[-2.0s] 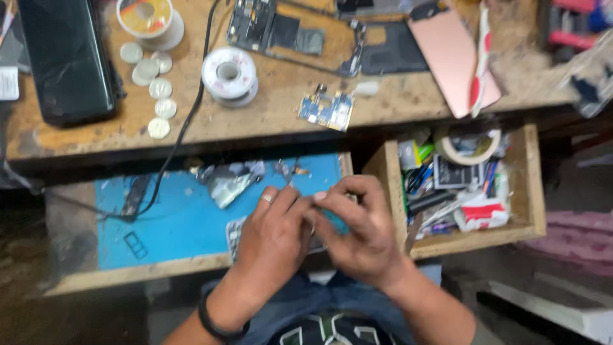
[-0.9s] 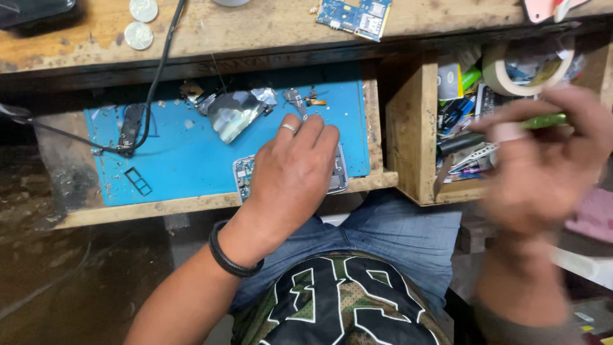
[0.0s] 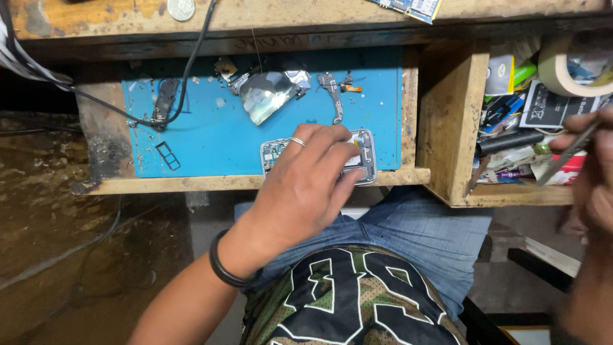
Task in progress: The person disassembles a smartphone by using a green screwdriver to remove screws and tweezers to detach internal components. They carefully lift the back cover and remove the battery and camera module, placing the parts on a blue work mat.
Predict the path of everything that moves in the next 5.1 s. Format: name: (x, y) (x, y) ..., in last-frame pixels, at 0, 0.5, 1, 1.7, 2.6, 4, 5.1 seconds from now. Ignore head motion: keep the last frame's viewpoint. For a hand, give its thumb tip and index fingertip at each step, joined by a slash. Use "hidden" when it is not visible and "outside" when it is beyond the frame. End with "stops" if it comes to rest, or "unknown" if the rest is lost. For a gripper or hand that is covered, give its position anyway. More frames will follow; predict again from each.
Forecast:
metal tweezers: (569, 152) (424, 165) (396, 156) (433, 159) (422, 182) (438, 163) (424, 131)
left hand: (358, 173)/(356, 150) (361, 170)/(357, 157) (359, 169)/(356, 158) (363, 164)/(357, 156) (363, 191)/(366, 175) (361, 189)/(366, 170) (372, 190)/(367, 177)
right hand: (594, 139)/(586, 121) (416, 175)/(438, 159) (403, 169)/(418, 155) (418, 163)/(434, 148) (412, 186)/(424, 175) (425, 160)/(474, 149) (401, 124)/(444, 110)

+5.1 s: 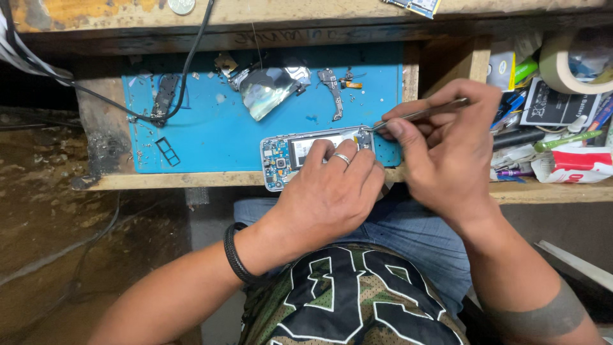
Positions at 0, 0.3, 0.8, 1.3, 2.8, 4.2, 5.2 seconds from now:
metal tweezers: (421, 114) (423, 115) (443, 116) (455, 164) (441, 168) (449, 162) (455, 156)
gray phone speaker module: hidden hidden hidden hidden hidden (365, 163) (351, 152)
left hand: (371, 186)/(366, 172) (364, 182)/(361, 169) (366, 190)/(365, 174) (365, 178)/(366, 162) (363, 175)/(367, 160) (349, 178)/(350, 155) (349, 163)/(351, 144)
right hand: (399, 120)/(442, 105) (406, 117)/(450, 107) (410, 117)/(474, 93) (434, 168)/(497, 140) (422, 171)/(464, 166) (433, 165)/(474, 160) (439, 159)/(477, 151)

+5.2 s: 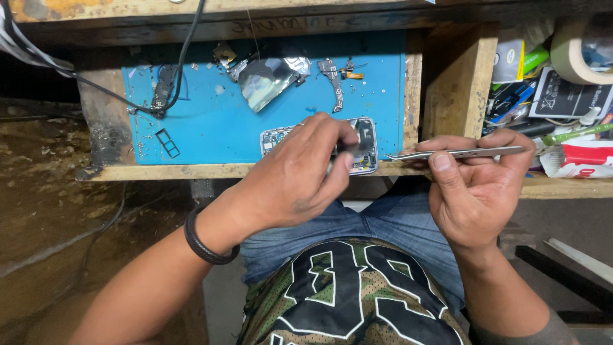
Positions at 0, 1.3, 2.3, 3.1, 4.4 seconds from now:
metal tweezers: (458, 153) (475, 177) (380, 192) (385, 194) (375, 191)
opened smartphone: (319, 149) (307, 155) (308, 156) (310, 155) (314, 154)
gray phone speaker module: (349, 149) (342, 92) stops
left hand: (346, 160)/(347, 141) (313, 194)/(302, 145) (320, 189)/(309, 155) (321, 189)/(311, 156) (318, 195)/(338, 164)
right hand: (441, 156)/(480, 149) (464, 180)/(484, 180) (373, 200)/(380, 179) (372, 194)/(382, 183) (376, 195)/(380, 182)

